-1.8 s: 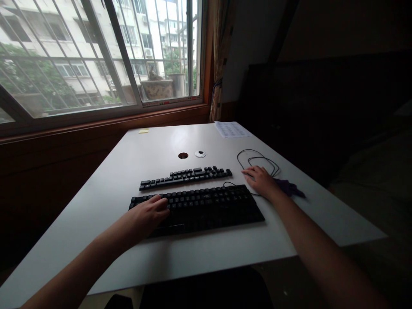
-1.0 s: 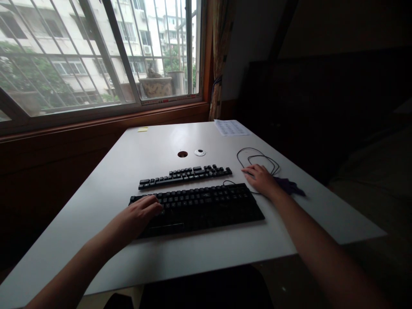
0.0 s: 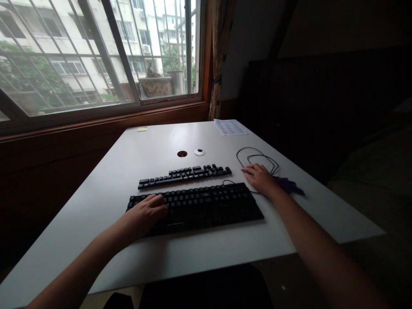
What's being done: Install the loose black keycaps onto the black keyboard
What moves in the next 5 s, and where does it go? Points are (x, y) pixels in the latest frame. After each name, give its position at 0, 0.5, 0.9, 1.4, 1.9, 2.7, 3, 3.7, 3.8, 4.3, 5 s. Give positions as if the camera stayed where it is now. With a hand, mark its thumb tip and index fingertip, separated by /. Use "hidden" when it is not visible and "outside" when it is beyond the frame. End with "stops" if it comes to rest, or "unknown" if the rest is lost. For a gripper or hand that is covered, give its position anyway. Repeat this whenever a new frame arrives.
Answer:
left hand: (163, 211)/(163, 218) (159, 209)/(161, 212) (162, 213)/(165, 217) (161, 212)/(164, 219) (160, 214)/(161, 220) (152, 212)/(150, 215) (155, 212)/(162, 211) (161, 214)/(164, 220) (162, 213)/(164, 220) (152, 206)/(149, 208) (158, 209)/(161, 203)

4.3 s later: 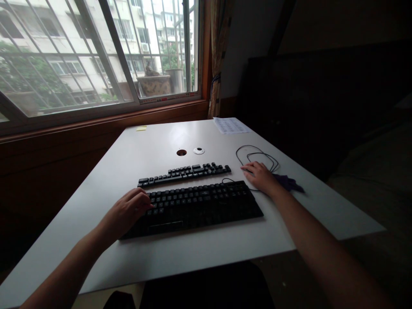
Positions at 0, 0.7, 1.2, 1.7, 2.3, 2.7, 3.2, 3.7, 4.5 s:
left hand: (151, 204)/(148, 207) (158, 207)/(160, 201) (161, 206)/(162, 189) (160, 207)/(164, 191) (157, 230)/(166, 217) (162, 229)/(167, 216) (160, 228)/(165, 217) (160, 229)/(166, 217) (113, 175)/(110, 176)

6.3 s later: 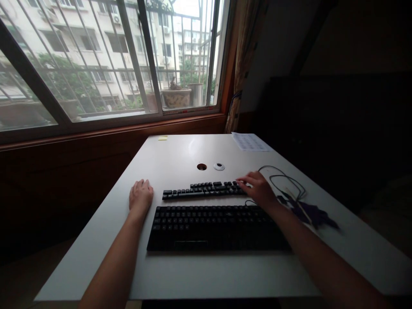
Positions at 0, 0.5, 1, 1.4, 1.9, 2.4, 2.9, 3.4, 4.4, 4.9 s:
black keycap: (192, 185) (192, 185) (192, 185) (191, 185) (191, 184) (190, 184) (188, 183) (187, 183) (187, 183) (194, 226)
right hand: (240, 181)/(237, 181) (192, 185)/(192, 184) (190, 184)/(191, 184) (191, 184)/(189, 181) (191, 182)/(190, 184) (191, 182)/(189, 184) (189, 182)/(188, 184) (188, 181)/(186, 182) (188, 185)/(186, 184) (198, 230)/(195, 229)

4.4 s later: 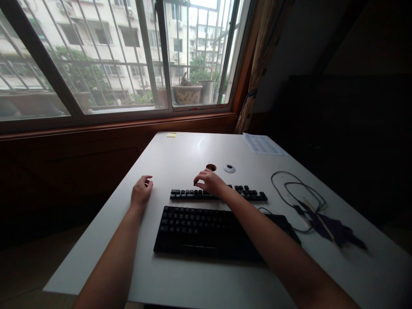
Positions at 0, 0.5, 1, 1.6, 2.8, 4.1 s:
black keycap: (196, 184) (203, 231) stops
right hand: (196, 185)/(195, 185) (206, 235)/(204, 234) (206, 234)/(202, 233) (204, 235)/(201, 233) (205, 236)/(199, 235) (208, 238)/(201, 233)

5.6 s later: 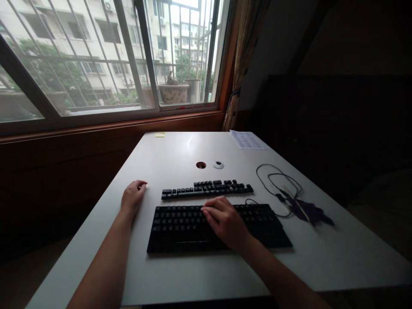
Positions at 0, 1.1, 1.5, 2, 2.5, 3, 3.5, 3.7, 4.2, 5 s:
black keycap: (196, 184) (196, 184) (196, 184) (194, 181) (191, 180) (191, 180) (199, 214) (202, 225) stops
right hand: (206, 211)/(201, 212) (199, 183)/(194, 181) (198, 182)/(195, 179) (196, 180)/(193, 180) (191, 180)/(189, 180) (192, 181)/(190, 181) (201, 218)/(199, 214) (204, 228)/(200, 225) (205, 228)/(200, 229) (203, 230)/(201, 229)

